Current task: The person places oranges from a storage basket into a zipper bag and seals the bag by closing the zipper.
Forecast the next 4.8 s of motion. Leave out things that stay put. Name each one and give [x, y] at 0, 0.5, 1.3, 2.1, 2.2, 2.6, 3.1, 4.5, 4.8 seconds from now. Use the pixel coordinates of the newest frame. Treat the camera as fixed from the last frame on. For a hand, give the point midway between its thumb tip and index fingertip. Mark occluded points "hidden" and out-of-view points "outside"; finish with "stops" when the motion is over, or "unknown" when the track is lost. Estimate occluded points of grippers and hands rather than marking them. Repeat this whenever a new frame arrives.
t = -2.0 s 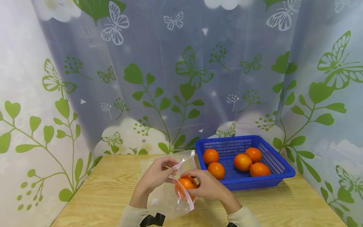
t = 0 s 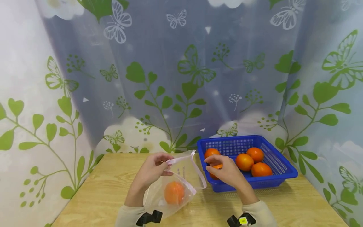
right hand: [204, 162] [209, 160] [212, 158] [211, 159] [211, 160] [212, 163] [212, 166] [212, 161] [213, 160]

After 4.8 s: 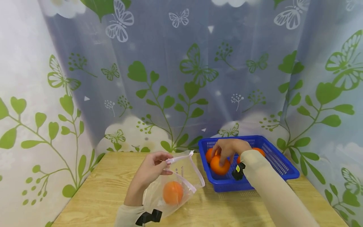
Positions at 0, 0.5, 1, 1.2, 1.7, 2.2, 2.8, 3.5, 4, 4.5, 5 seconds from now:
orange: [220, 165] [221, 162] [220, 161] [218, 161] [216, 163] [217, 166] [218, 167] [217, 169] [216, 170] [215, 172] [211, 171]

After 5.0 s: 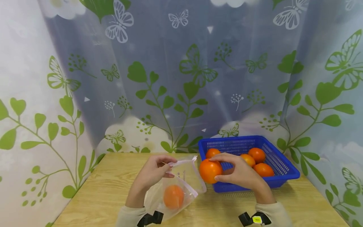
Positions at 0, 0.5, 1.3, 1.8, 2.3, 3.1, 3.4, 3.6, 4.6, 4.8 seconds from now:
orange: [174, 197] [174, 197] [174, 197] [174, 197] [174, 197] [176, 202] [176, 203] [177, 203] [171, 203] [169, 202]
orange: [210, 171] [205, 174] [198, 175] [196, 173] [193, 176] [193, 181] [192, 183] [192, 184] [190, 194] [188, 193]
left hand: [175, 161] [177, 162] [178, 163] [180, 166] [180, 167] [183, 167] [184, 169] [184, 169] [180, 164] [178, 162]
right hand: [211, 166] [205, 170] [198, 172] [196, 170] [193, 173] [192, 178] [192, 182] [192, 182] [197, 177] [199, 175]

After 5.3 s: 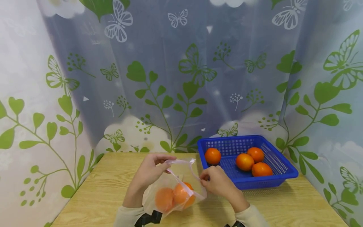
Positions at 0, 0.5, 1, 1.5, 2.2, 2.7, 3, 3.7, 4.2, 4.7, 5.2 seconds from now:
clear zipper bag with pink seal: [175, 188] [173, 184] [169, 181] [172, 184] [180, 187] [180, 188] [174, 188] [175, 192] stops
orange: [165, 200] [167, 196] [149, 198] [150, 199] [156, 201] [157, 200] [144, 196] [146, 198] stops
orange: [184, 195] [183, 190] [165, 195] [167, 198] [173, 200] [173, 201] [168, 201] [171, 203] [176, 204] stops
left hand: [173, 159] [167, 154] [159, 152] [170, 158] [183, 161] [186, 162] [184, 162] [187, 168] [190, 170] stops
right hand: [199, 177] [197, 166] [197, 165] [199, 166] [205, 170] [208, 168] [209, 168] [211, 166] [211, 166] [214, 163] [216, 161]

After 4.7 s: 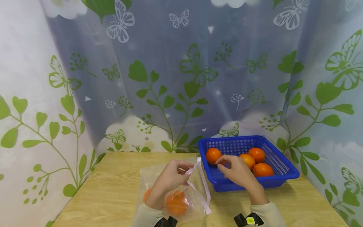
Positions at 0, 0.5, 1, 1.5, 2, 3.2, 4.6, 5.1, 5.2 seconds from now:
orange: [150, 197] [150, 197] [150, 197] [150, 197] [150, 197] [150, 197] [159, 199] stops
left hand: [192, 168] [192, 170] [191, 168] [192, 168] [193, 167] [194, 168] [189, 160] stops
right hand: [215, 163] [217, 162] [221, 155] [225, 151] [229, 149] [243, 152] [241, 158] stops

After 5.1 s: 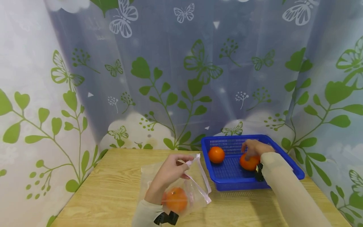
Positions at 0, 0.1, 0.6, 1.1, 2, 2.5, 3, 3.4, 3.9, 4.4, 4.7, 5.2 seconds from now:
orange: [249, 162] [249, 162] [249, 162] [248, 161] [246, 161] [244, 160] [239, 157] [234, 152] [235, 152] [233, 153] [233, 153] [228, 156]
right hand: [242, 155] [242, 155] [243, 156] [241, 157] [240, 158] [237, 155] [231, 154] [228, 149] [229, 148] [228, 149] [227, 150] [223, 153]

